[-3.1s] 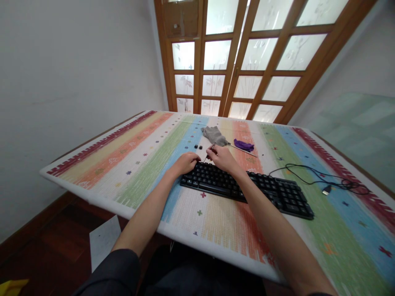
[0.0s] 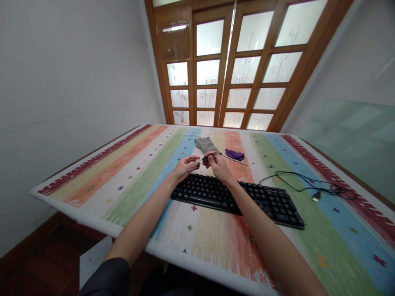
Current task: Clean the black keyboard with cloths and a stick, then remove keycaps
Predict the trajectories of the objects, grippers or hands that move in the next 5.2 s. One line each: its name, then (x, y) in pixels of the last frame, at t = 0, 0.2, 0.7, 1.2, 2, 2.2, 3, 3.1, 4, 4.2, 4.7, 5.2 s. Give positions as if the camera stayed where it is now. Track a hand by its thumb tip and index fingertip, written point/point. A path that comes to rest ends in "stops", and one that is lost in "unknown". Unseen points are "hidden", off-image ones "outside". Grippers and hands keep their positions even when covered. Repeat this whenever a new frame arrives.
thin dark prying tool: (209, 155) (212, 153) (216, 151) (213, 153) (217, 151) (216, 151) (207, 159) (207, 159) (206, 160) stops
black keycap: (199, 163) (200, 159) (199, 156) (194, 152) (198, 157) (197, 157) stops
left hand: (200, 162)/(198, 159) (202, 159)/(200, 157) (200, 155)/(200, 155) (196, 155)/(193, 152) (199, 161)/(201, 160) (199, 161)/(200, 160) (198, 161)/(199, 159) (198, 161)/(199, 159) (196, 161)/(199, 158) (196, 161)/(199, 160) (195, 161)/(199, 161) (193, 160)/(197, 159)
right hand: (208, 154)/(205, 157) (209, 153)/(207, 157) (215, 147)/(210, 153) (214, 147)/(211, 154) (216, 145)/(213, 152) (215, 146)/(212, 152) (203, 159)/(203, 163) (203, 160)/(203, 164) (204, 161)/(203, 164) (203, 162)/(202, 164) stops

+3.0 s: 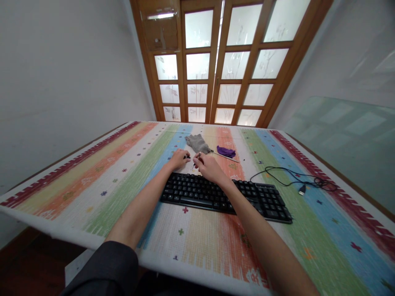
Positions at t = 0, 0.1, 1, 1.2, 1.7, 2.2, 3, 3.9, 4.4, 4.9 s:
left hand: (189, 160)/(190, 158) (189, 160)/(190, 159) (187, 160)/(190, 157) (187, 160)/(190, 159) (186, 161)/(190, 160) (184, 159)/(188, 158) (187, 173)/(192, 176) (192, 175)/(194, 173) (192, 177)/(191, 172) (191, 177)/(191, 172)

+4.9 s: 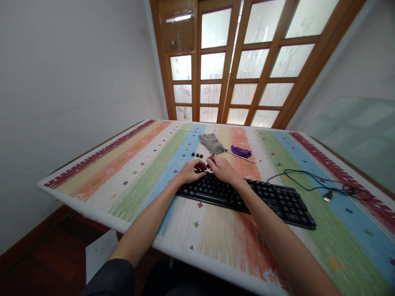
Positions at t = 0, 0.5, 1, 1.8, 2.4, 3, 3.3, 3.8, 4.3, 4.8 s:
thin dark prying tool: (210, 159) (218, 157) (213, 154) (211, 161) (213, 161) (212, 162) (213, 161) (214, 156) (221, 152) (227, 149)
black keycap: hidden hidden hidden (205, 170) (207, 169) (208, 169) (208, 169) (207, 165) (204, 155) (206, 155)
left hand: (206, 174)/(205, 169) (205, 172)/(207, 169) (207, 172)/(204, 168) (205, 174)/(205, 168) (208, 173)/(207, 167) (208, 172)/(208, 165) (209, 173)/(209, 163) (210, 169)/(208, 164) (202, 155)/(202, 149) (205, 159)/(208, 158)
right hand: (208, 160)/(206, 165) (214, 156)/(214, 162) (211, 157)/(209, 160) (213, 164)/(207, 165) (216, 163)/(210, 163) (213, 164)/(207, 165) (216, 162)/(210, 162) (215, 157)/(211, 159) (220, 152)/(217, 154) (226, 148)/(223, 151)

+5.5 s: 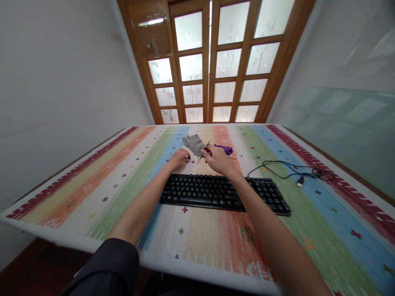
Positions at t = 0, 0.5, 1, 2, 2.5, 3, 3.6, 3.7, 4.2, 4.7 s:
thin dark prying tool: (204, 150) (202, 152) (201, 155) (198, 157) (194, 163) (196, 162) (193, 163) (192, 163) (192, 161) (196, 159)
left hand: (188, 161)/(190, 160) (187, 162)/(189, 158) (187, 161)/(189, 159) (184, 162)/(187, 157) (185, 170)/(192, 168) (187, 178)/(195, 174) (189, 178)/(193, 175) (189, 177)/(194, 174) (189, 177)/(194, 173) (190, 175)/(193, 171)
right hand: (202, 151)/(200, 154) (200, 153)/(198, 155) (198, 154)/(197, 156) (196, 157)/(195, 159) (191, 165)/(192, 169) (193, 165)/(193, 169) (189, 166)/(191, 169) (190, 164)/(192, 168) (189, 162)/(191, 167) (194, 158)/(196, 165)

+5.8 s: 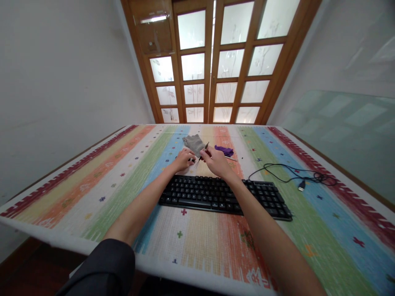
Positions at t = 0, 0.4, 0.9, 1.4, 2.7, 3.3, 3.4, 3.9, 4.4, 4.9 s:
thin dark prying tool: (204, 152) (203, 153) (200, 159) (202, 163) (196, 159) (199, 156) (200, 156) (203, 156) (209, 151) (210, 151)
black keycap: hidden hidden hidden hidden (192, 172) (190, 170) (191, 170) (188, 165) (198, 163) (197, 159)
left hand: (193, 164)/(196, 162) (193, 162)/(196, 160) (193, 162)/(195, 157) (190, 172)/(196, 171) (194, 174)/(194, 166) (191, 173)/(192, 167) (192, 173)/(193, 168) (189, 168)/(190, 164) (197, 167)/(201, 168) (197, 162)/(199, 162)
right hand: (202, 152)/(201, 156) (200, 154)/(200, 158) (198, 159)/(199, 164) (200, 167)/(201, 170) (195, 160)/(194, 163) (197, 158)/(195, 161) (197, 158)/(196, 161) (201, 157)/(201, 160) (206, 153)/(206, 157) (208, 153)/(208, 157)

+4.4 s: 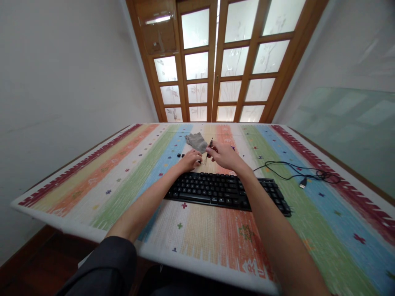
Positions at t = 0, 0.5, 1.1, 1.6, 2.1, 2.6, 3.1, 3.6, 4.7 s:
thin dark prying tool: (209, 148) (211, 148) (209, 149) (209, 150) (205, 159) (209, 159) (213, 167) (212, 167) (205, 159)
left hand: (198, 164)/(202, 165) (198, 159)/(201, 159) (197, 159)/(201, 157) (196, 160)/(199, 156) (206, 188)/(206, 170) (203, 206)/(206, 170) (200, 206)/(206, 171) (198, 209)/(205, 176) (198, 210)/(205, 176)
right hand: (207, 150)/(207, 153) (208, 150)/(208, 153) (207, 152)/(208, 155) (205, 154)/(207, 157) (202, 163)/(203, 165) (206, 165)/(205, 168) (210, 170)/(207, 171) (209, 170)/(206, 172) (203, 162)/(202, 166)

